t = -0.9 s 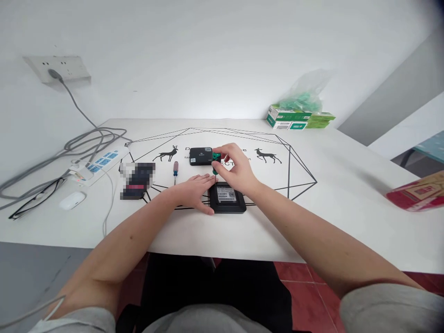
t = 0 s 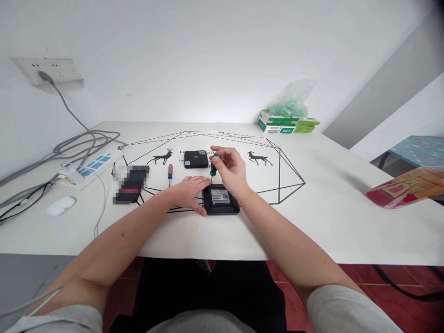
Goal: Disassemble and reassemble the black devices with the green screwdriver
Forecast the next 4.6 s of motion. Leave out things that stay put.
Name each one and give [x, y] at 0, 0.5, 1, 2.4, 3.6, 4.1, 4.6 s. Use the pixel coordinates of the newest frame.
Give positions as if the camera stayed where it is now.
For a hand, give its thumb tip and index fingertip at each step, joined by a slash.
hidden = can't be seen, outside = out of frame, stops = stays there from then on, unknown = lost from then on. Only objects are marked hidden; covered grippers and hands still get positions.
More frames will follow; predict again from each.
green-handled screwdriver: [214, 168] [216, 171] [217, 171] [219, 169] [218, 171] [218, 169] [238, 165]
right hand: [212, 158]/[216, 155] [216, 158]/[209, 154] [212, 159]/[215, 156] [210, 161]/[217, 159] [210, 161]/[213, 157] [206, 168]/[211, 157] [234, 159]/[237, 149]

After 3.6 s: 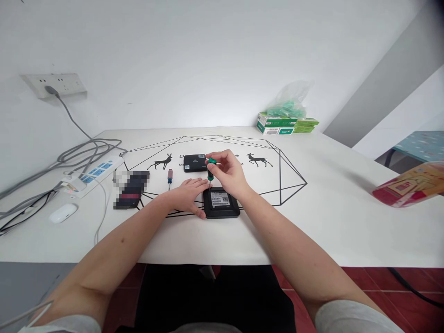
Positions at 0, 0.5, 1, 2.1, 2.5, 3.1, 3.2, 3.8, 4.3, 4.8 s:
green-handled screwdriver: [210, 172] [211, 170] [235, 167] [242, 177] [245, 181] stops
black box-shaped device: [221, 203] [221, 203] [221, 203] [215, 193] [214, 189] [204, 178] [204, 181] [219, 183] [221, 169] [220, 164]
left hand: [208, 219]/[211, 186] [208, 219]/[213, 186] [206, 219]/[212, 186] [214, 210]/[218, 183] [215, 206]/[212, 176] [215, 194]/[196, 156] [214, 192]/[196, 157] [212, 197]/[207, 178] [198, 180]/[193, 167] [196, 178]/[191, 166]
right hand: [208, 164]/[211, 160] [204, 171]/[209, 160] [233, 161]/[235, 151] [224, 170]/[227, 175] [211, 174]/[219, 183] [194, 184]/[200, 162] [193, 189]/[197, 163] [211, 190]/[210, 177] [215, 174]/[212, 167] [215, 168]/[210, 162]

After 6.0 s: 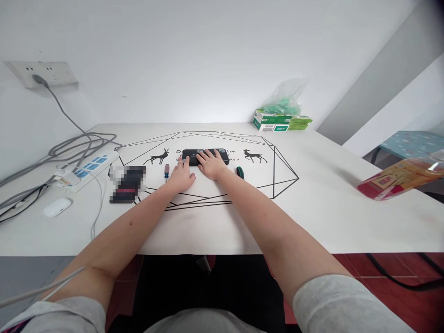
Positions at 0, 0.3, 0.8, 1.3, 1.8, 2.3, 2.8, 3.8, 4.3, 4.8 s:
black box-shaped device: [194, 157] [194, 157] [193, 156] [193, 156] [191, 165] [196, 175] [212, 183] [211, 176] [213, 178] [211, 184]
left hand: [193, 174]/[187, 158] [193, 174]/[188, 157] [190, 171]/[185, 154] [185, 167]/[183, 152] [184, 163]/[184, 158] [187, 165]/[188, 163] [202, 177]/[203, 173] [215, 195]/[206, 158] [213, 196]/[209, 161] [211, 199]/[211, 170]
right hand: [198, 164]/[197, 155] [191, 165]/[196, 157] [184, 158]/[190, 151] [182, 159]/[187, 148] [182, 168]/[185, 155] [182, 183]/[186, 167] [199, 180]/[208, 171] [214, 163]/[211, 163] [213, 161]/[212, 162] [212, 172]/[212, 174]

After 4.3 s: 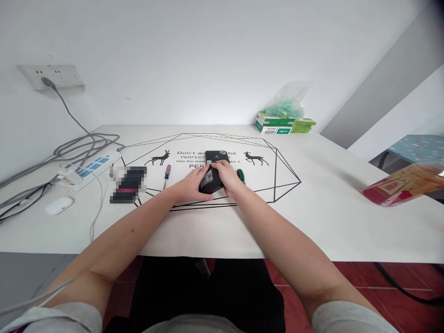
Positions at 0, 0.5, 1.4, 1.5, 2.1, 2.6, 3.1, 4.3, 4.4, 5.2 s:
green-handled screwdriver: [241, 179] [241, 179] [236, 176] [235, 172] [230, 155] [227, 156] [223, 159] [219, 161] [219, 160] [223, 160]
left hand: [213, 198]/[210, 163] [211, 201]/[212, 172] [208, 203]/[210, 174] stops
right hand: [213, 163]/[212, 164] [212, 173]/[212, 176] [229, 172]/[233, 168] [230, 166]/[234, 161] [229, 149]/[234, 137] [224, 150]/[228, 138] [219, 155]/[222, 143] [228, 154]/[217, 147] [227, 154]/[217, 149] [227, 154]/[222, 145]

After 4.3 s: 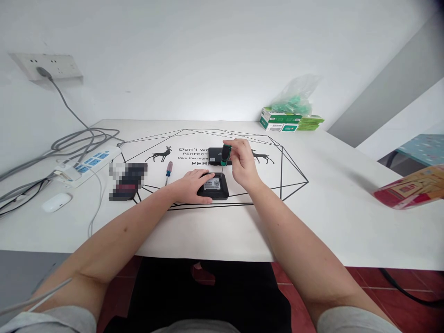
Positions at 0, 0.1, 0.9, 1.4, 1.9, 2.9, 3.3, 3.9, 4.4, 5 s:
green-handled screwdriver: [225, 158] [225, 158] [229, 158] [227, 157] [230, 156] [228, 156] [229, 155] [229, 154] stops
right hand: [234, 151]/[222, 144] [233, 151]/[222, 145] [233, 151]/[228, 141] [236, 149]/[229, 144] [229, 152]/[233, 143] [221, 155]/[232, 145] [231, 154]/[229, 139] [226, 154]/[231, 136] [231, 150]/[240, 136] [229, 150]/[239, 138]

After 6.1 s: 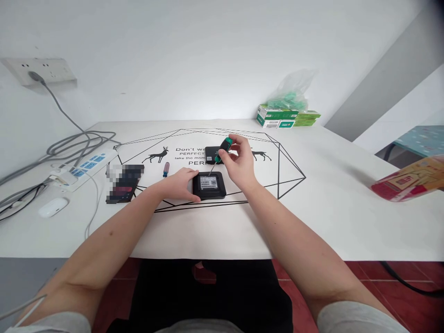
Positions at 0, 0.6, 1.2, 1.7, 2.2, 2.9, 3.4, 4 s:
green-handled screwdriver: [221, 153] [210, 157] [208, 157] [206, 157] [209, 156] stops
black box-shaped device: [210, 185] [217, 188] stops
left hand: [200, 201]/[200, 173] [210, 207]/[209, 173] stops
right hand: [220, 151]/[228, 137] [209, 156]/[209, 141] [211, 156]/[202, 144] [203, 151]/[205, 145] [212, 148]/[204, 142] [203, 154]/[208, 145] [219, 148]/[209, 140] [204, 154]/[210, 141]

